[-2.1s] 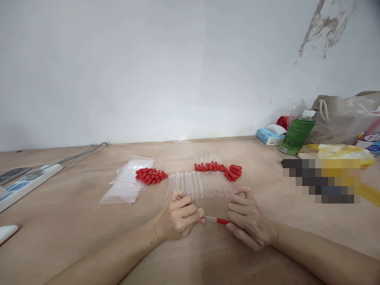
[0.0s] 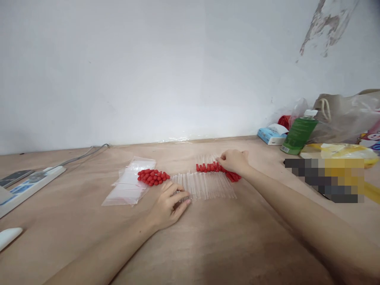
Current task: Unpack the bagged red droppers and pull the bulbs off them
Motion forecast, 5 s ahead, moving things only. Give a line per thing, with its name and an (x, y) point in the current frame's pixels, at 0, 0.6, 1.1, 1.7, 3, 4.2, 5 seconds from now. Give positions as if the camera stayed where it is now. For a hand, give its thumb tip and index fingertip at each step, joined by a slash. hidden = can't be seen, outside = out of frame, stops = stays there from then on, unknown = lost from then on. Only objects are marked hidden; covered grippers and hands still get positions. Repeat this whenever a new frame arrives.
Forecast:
red rubber bulb: hidden hidden hidden (215, 208) (234, 190) (238, 159) (238, 166)
clear dropper tube: hidden hidden hidden (201, 206) (165, 183) (170, 188) hidden
left hand: (186, 200)/(190, 197) (186, 201)/(192, 199) (185, 201)/(191, 198) (194, 211)/(198, 199) (163, 192)/(170, 190) (169, 188)/(170, 184) (168, 186)/(169, 183)

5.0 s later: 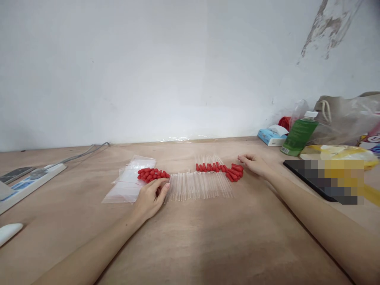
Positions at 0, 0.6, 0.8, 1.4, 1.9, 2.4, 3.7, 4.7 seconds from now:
red rubber bulb: hidden hidden (216, 166) (213, 197) (205, 211) (217, 192) (239, 162) (237, 166)
clear dropper tube: hidden hidden (214, 158) (197, 192) (193, 210) (179, 185) hidden hidden
left hand: (168, 185)/(169, 182) (167, 184)/(169, 181) (166, 184)/(168, 180) (177, 196)/(179, 181) (190, 211)/(193, 209) (174, 190)/(180, 186) (186, 194)/(190, 187) (188, 199)/(189, 188)
right hand: (238, 157)/(238, 161) (211, 166)/(217, 167) (214, 164)/(218, 166) (211, 195)/(217, 199) (207, 211)/(208, 210) (222, 194)/(216, 189) (239, 161)/(240, 163) (199, 164)/(209, 167)

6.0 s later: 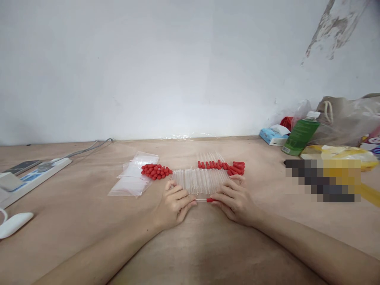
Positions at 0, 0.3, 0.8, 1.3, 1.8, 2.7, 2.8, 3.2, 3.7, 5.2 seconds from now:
red rubber bulb: (211, 200) (231, 186) (244, 148) (240, 154) (238, 159) hidden hidden hidden hidden hidden
clear dropper tube: (199, 200) (180, 185) (179, 175) hidden hidden hidden hidden hidden hidden hidden
red rubber bulb: hidden hidden hidden hidden hidden hidden hidden (225, 164) (228, 159) (253, 152)
clear dropper tube: hidden hidden hidden hidden hidden hidden hidden (222, 155) (223, 147) (169, 173)
left hand: (195, 202)/(197, 201) (178, 191)/(182, 189) (178, 174)/(181, 175) (190, 193)/(187, 180) (181, 188)/(184, 184) (181, 188)/(185, 184) (181, 188)/(184, 184) (181, 190)/(185, 185) (180, 190)/(184, 185) (166, 179)/(170, 169)
right hand: (215, 200)/(211, 198) (229, 189)/(225, 188) (245, 150)/(246, 146) (243, 152)/(243, 156) (240, 154)/(237, 158) (228, 156)/(232, 159) (226, 158)/(230, 160) (224, 161)/(225, 161) (222, 146)/(223, 152) (251, 159)/(247, 154)

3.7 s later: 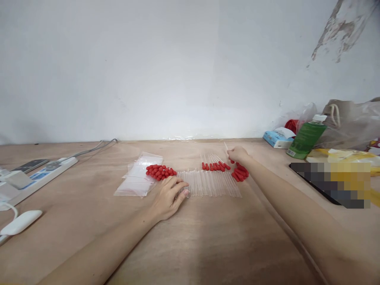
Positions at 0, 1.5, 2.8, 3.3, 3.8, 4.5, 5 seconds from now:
red rubber bulb: (232, 161) (259, 154) (241, 164) hidden hidden hidden hidden
clear dropper tube: (227, 149) (174, 174) (176, 185) hidden hidden hidden hidden
left hand: (186, 191)/(189, 186) (172, 180)/(175, 170) (176, 184)/(175, 180) (176, 184)/(176, 180) (173, 184)/(173, 179) (203, 215)/(207, 205) (200, 215)/(202, 216)
right hand: (226, 147)/(227, 154) (257, 162)/(253, 157) (248, 162)/(247, 161) (230, 159)/(233, 161) unknown

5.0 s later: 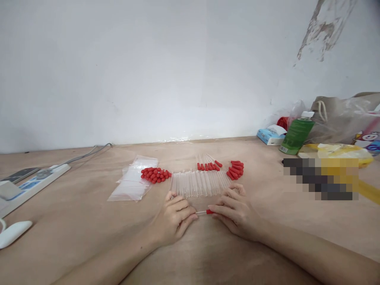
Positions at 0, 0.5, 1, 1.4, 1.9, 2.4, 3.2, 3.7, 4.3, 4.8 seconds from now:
red rubber bulb: (211, 211) (230, 193) (246, 146) (243, 154) (237, 158) (236, 161) hidden hidden hidden hidden
clear dropper tube: (199, 212) (182, 198) (188, 173) (196, 179) hidden hidden hidden hidden hidden hidden
red rubber bulb: (218, 163) (218, 163) (218, 163) (218, 163) (218, 163) (218, 163) (219, 146) (208, 199) (207, 208) (210, 214)
clear dropper tube: (210, 157) (210, 157) (210, 157) (210, 157) (210, 157) (210, 157) (214, 137) (196, 200) (195, 208) (198, 213)
left hand: (195, 215)/(197, 217) (179, 205)/(184, 204) (186, 178)/(190, 176) (199, 184)/(201, 177) (176, 186)/(175, 181) (175, 183)/(174, 180) (174, 184)/(175, 177) (189, 205)/(196, 197) (189, 211)/(195, 208) (190, 215)/(196, 213)
right hand: (215, 211)/(210, 210) (233, 198)/(227, 197) (246, 149)/(245, 145) (244, 156)/(246, 154) (240, 157)/(239, 159) (241, 153)/(240, 154) (219, 149)/(219, 153) (211, 200)/(207, 198) (213, 209)/(214, 211) (218, 215)/(218, 218)

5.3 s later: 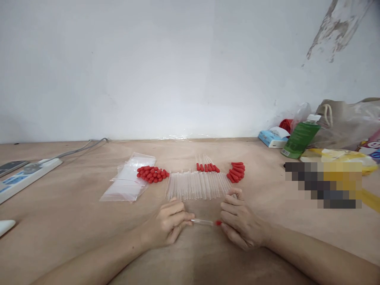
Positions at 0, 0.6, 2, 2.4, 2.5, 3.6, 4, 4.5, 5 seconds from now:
red rubber bulb: (220, 223) (236, 150) hidden hidden hidden hidden hidden hidden hidden
clear dropper tube: (201, 222) (195, 178) hidden hidden hidden hidden hidden hidden hidden
red rubber bulb: (217, 169) (217, 169) (216, 168) (220, 162) (223, 159) (208, 208) (229, 195) (238, 147) (241, 161)
clear dropper tube: hidden hidden hidden (216, 153) (218, 148) (197, 208) (179, 197) (201, 180) hidden
left hand: (187, 220)/(194, 217) (191, 184)/(199, 180) (189, 199)/(191, 196) (236, 201)/(227, 188) (232, 199)/(225, 190) (194, 210)/(198, 209) (176, 201)/(180, 199) (198, 185)/(205, 181) (229, 203)/(223, 193)
right hand: (226, 222)/(231, 227) (239, 156)/(234, 152) (217, 166)/(219, 166) (220, 158)/(222, 161) (222, 156)/(225, 160) (211, 209)/(209, 206) (230, 197)/(228, 197) (239, 151)/(240, 148) (241, 157)/(242, 159)

